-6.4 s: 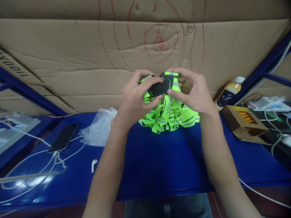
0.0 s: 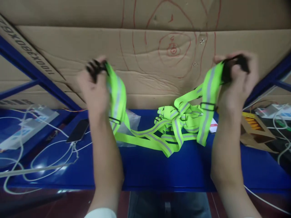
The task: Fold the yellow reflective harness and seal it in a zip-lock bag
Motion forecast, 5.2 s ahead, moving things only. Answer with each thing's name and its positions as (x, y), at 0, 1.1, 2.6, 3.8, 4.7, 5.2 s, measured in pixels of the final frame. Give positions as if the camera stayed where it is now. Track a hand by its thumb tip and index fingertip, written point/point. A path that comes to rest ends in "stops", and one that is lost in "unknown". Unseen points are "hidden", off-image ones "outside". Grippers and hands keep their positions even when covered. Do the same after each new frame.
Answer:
yellow reflective harness: (163, 128) (170, 126) (171, 130) (167, 118) (168, 115) (164, 112)
left hand: (109, 63)/(114, 63) (162, 93)/(170, 78) (168, 98)/(172, 81) (168, 101)/(163, 100) (166, 94)/(166, 91) (164, 102)/(163, 84)
right hand: (235, 65)/(232, 57) (188, 78)/(175, 93) (181, 83)/(173, 93) (179, 94)/(173, 92) (184, 89)/(178, 84) (174, 100)/(175, 84)

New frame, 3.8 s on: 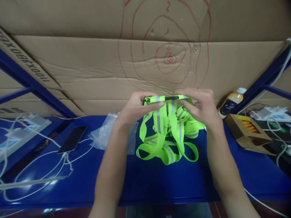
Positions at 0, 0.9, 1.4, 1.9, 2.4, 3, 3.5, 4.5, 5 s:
yellow reflective harness: (166, 124) (168, 120) (164, 118) (164, 115) (159, 107) (166, 106) (155, 122) (160, 101) (168, 100)
left hand: (167, 107)/(162, 105) (166, 100)/(164, 96) (163, 108)/(161, 90) (163, 97)/(160, 92) (162, 105)/(160, 87) (170, 114)/(166, 93) (164, 89)/(162, 99) (162, 98)/(162, 93) (171, 111)/(168, 93)
right hand: (178, 100)/(172, 98) (182, 95)/(177, 90) (173, 106)/(174, 91) (181, 98)/(175, 92) (170, 103)/(168, 88) (169, 105)/(176, 99) (169, 104)/(163, 98) (167, 109)/(159, 95) (169, 111)/(172, 107)

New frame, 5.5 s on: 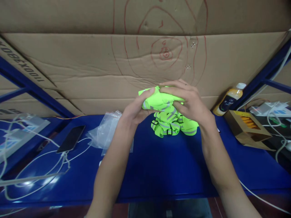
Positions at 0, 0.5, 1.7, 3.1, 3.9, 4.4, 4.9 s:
yellow reflective harness: (159, 99) (163, 98) (163, 91) (171, 105) (161, 108) (161, 113) (162, 109)
clear zip-lock bag: (110, 130) (110, 130) (110, 130) (150, 100) (140, 96) (145, 100) (119, 99)
left hand: (156, 87)/(161, 92) (169, 109)/(165, 91) unknown
right hand: (171, 101)/(157, 94) (165, 111)/(163, 95) (161, 99)/(164, 84) (173, 116)/(167, 98) (160, 118)/(156, 101) (161, 123)/(153, 101) (163, 116)/(157, 100)

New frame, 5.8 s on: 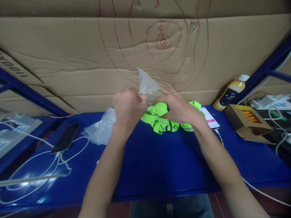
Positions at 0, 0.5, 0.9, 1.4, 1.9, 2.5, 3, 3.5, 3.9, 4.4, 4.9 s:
yellow reflective harness: (157, 111) (153, 112) (164, 110) (189, 105) (190, 87) (178, 96) (174, 97) (174, 94) (174, 100) (175, 99) (175, 103)
clear zip-lock bag: (146, 88) (141, 96) (144, 90) (154, 86) (154, 93) (157, 105) (160, 111) (154, 99) (161, 106) (159, 105) (160, 107)
left hand: (140, 98)/(138, 103) (136, 91)/(133, 93) (151, 123)/(132, 58) (161, 105)/(148, 65) (160, 104)/(149, 71) (170, 111)/(164, 88) (174, 116)/(161, 76) (169, 112)/(159, 86) (172, 117)/(165, 94) (175, 116)/(161, 93) (177, 120)/(167, 94)
right hand: (163, 114)/(153, 108) (162, 113)/(151, 109) (164, 118)/(156, 109) (190, 114)/(186, 92) (186, 99)/(190, 77) (174, 103)/(173, 85) (169, 102)/(168, 86) (160, 100)/(173, 84) (167, 106)/(169, 91) (168, 102)/(171, 95) (170, 107)/(169, 104)

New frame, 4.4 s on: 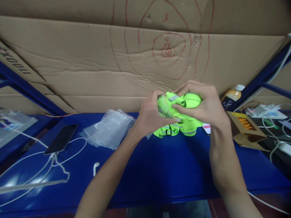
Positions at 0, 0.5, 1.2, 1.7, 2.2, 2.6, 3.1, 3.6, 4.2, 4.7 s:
yellow reflective harness: (179, 105) (179, 108) (171, 108) (168, 109) (166, 102) (164, 104) (165, 106) (162, 104) (162, 107) (160, 105)
clear zip-lock bag: (162, 109) (163, 111) (159, 113) (155, 114) (152, 108) stops
left hand: (177, 121)/(164, 98) (179, 124)/(170, 100) (176, 125)/(170, 107) (169, 119)/(162, 104) (171, 118)/(159, 102) (163, 115)/(155, 101) (162, 115)/(155, 104) (163, 118)/(157, 96) (165, 115)/(160, 100) (165, 114)/(157, 94)
right hand: (173, 107)/(176, 101) (173, 111)/(173, 109) (166, 113)/(166, 103) (161, 115)/(160, 105) (163, 104)/(169, 96) (159, 109)/(166, 104) (164, 104)/(156, 100) (163, 101)/(156, 95) (160, 105)/(154, 102) (156, 107)/(155, 104)

